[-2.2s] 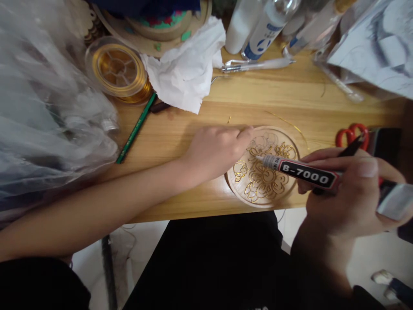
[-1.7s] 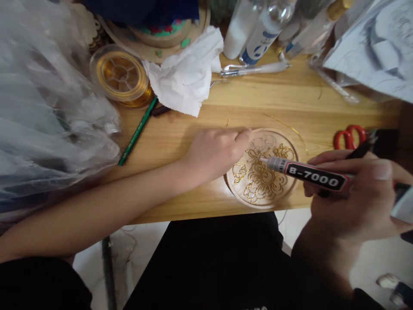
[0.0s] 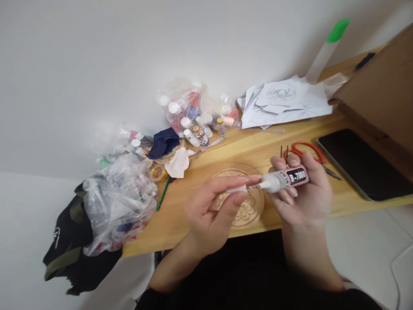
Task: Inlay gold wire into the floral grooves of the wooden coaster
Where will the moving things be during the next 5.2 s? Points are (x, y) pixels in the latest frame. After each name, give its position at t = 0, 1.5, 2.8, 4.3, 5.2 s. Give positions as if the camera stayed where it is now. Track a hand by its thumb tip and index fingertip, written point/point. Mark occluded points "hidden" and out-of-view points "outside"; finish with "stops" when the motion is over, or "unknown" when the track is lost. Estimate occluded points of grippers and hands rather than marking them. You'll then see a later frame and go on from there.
B-7000 glue tube: (288, 178) (295, 178) (301, 178) (230, 147) (230, 147)
small white glue cap: (237, 189) (237, 182) (246, 180) (213, 149) (213, 149)
black tweezers: (285, 158) (294, 157) (305, 157) (287, 161) (201, 162)
left hand: (242, 193)/(250, 181) (243, 183)/(256, 172) (243, 182)/(260, 171) (221, 182)/(223, 181) (214, 201)/(210, 206)
right hand: (306, 152)/(295, 167) (315, 150)/(303, 165) (334, 148)/(312, 166) (266, 156)/(269, 142) (195, 170)/(196, 168)

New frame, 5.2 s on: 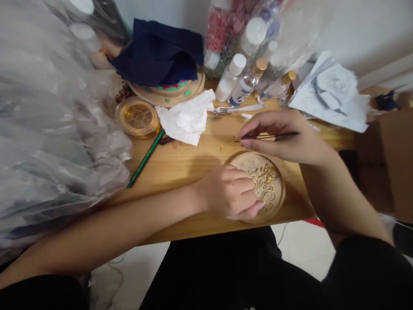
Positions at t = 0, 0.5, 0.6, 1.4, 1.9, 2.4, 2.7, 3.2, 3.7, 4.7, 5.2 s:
black tweezers: (268, 137) (313, 140) (319, 138) (330, 142) (285, 155) (282, 158) (279, 158) (280, 156) (303, 160) (295, 159) (297, 159)
small gold wire piece: (221, 147) (221, 147) (221, 147) (241, 146) (256, 145) (255, 149) (254, 151) (251, 150) (252, 153) (254, 151) (259, 150)
left hand: (266, 203)/(241, 202) (213, 153)/(215, 151) (215, 156)/(215, 153) (225, 148)/(223, 152) (267, 141)/(246, 148) (255, 147)/(247, 154) (252, 149)/(248, 160) stops
right hand: (242, 145)/(243, 142) (284, 132)/(284, 135) (292, 128)/(291, 134) (308, 130)/(304, 139) (272, 151)/(260, 147) (265, 152)/(258, 154) (262, 151)/(256, 154) (261, 153)/(254, 153) (276, 160)/(274, 151) (270, 161)/(265, 153) (272, 160)/(267, 153)

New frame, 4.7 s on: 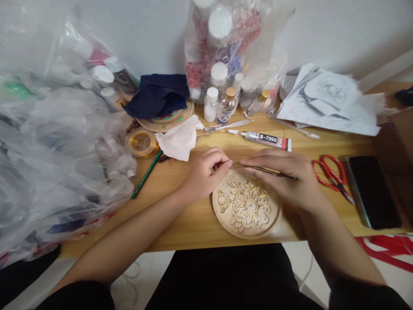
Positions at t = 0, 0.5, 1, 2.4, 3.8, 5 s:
black tweezers: (268, 171) (268, 171) (284, 195) (262, 196) (302, 198) (258, 198)
small gold wire piece: (234, 164) (235, 163) (250, 186) (235, 186) hidden hidden
left hand: (232, 161)/(229, 171) (232, 162)/(229, 172) (229, 155)/(229, 168) (234, 157)/(229, 171) (221, 189)/(234, 190) (221, 188)/(227, 192)
right hand: (247, 173)/(240, 166) (247, 172)/(240, 166) (263, 192)/(254, 191) (249, 197)/(239, 195) (274, 190)/(273, 181) (241, 201)/(235, 196)

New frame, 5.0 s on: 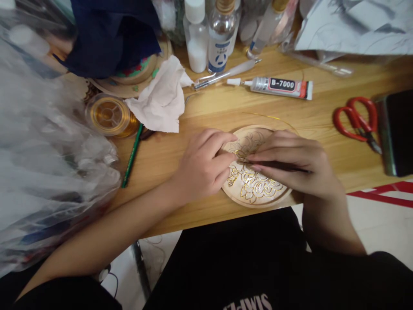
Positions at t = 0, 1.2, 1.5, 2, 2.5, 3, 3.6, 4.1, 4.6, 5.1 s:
black tweezers: (276, 164) (280, 162) (296, 156) (304, 149) (305, 149) (305, 149) (303, 145) stops
left hand: (226, 160)/(234, 163) (227, 160)/(237, 162) (229, 164)/(240, 162) (230, 165)/(242, 162) (234, 165)/(243, 162) (227, 160)/(246, 146) (233, 169)/(243, 165) (234, 166)/(243, 162) (230, 164)/(245, 157) (232, 164)/(241, 164)
right hand: (254, 170)/(246, 167) (257, 168)/(251, 164) (264, 159)/(260, 151) (273, 147)/(273, 136) (271, 148)/(270, 137) (271, 147)/(272, 137) (275, 141)/(274, 135) stops

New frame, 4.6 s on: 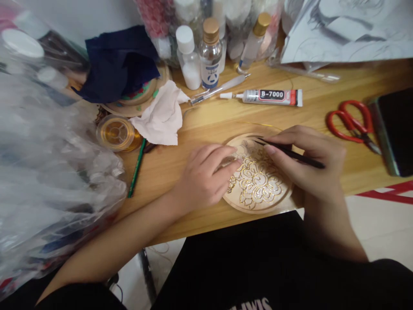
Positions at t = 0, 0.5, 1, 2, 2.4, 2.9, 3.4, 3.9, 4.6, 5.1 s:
black tweezers: (288, 152) (289, 153) (289, 152) (296, 147) (296, 149) (295, 149) (294, 149) (298, 136) (266, 157) (271, 130)
left hand: (227, 172)/(240, 165) (228, 172)/(237, 171) (230, 174)/(239, 171) (231, 172)/(239, 170) (233, 173)/(239, 169) (234, 175)/(241, 170) (235, 174)/(241, 169) (232, 175)/(241, 170) (231, 175)/(237, 166) (226, 168)/(241, 153)
right hand: (265, 150)/(262, 142) (265, 150)/(262, 143) (264, 151)/(263, 144) (274, 140)/(266, 129) (273, 141)/(263, 135) (272, 141)/(262, 136) (270, 141)/(262, 136) (275, 135)/(277, 121) (247, 166)/(236, 144) (260, 134)/(236, 128)

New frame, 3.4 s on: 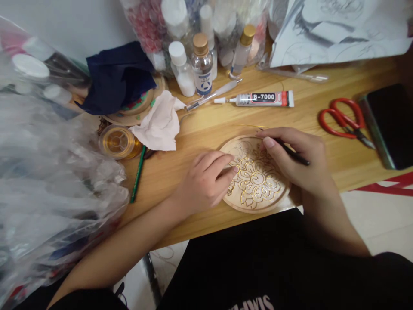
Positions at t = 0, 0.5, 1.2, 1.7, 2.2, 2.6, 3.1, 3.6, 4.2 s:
black tweezers: (286, 148) (289, 136) (260, 158) (263, 131) (306, 90) (304, 85) (283, 103) stops
left hand: (232, 175)/(238, 170) (229, 176)/(238, 171) (228, 176)/(234, 167) (224, 170)/(237, 155) (225, 172)/(237, 154) (239, 194)/(238, 153) (238, 194)/(238, 153) (238, 193)/(238, 153) (238, 193)/(237, 149)
right hand: (263, 142)/(255, 137) (269, 136)/(269, 122) (243, 166)/(231, 146) (253, 136)/(230, 131) (281, 98)/(270, 89) (281, 102)/(270, 92) (265, 118)/(253, 114) stops

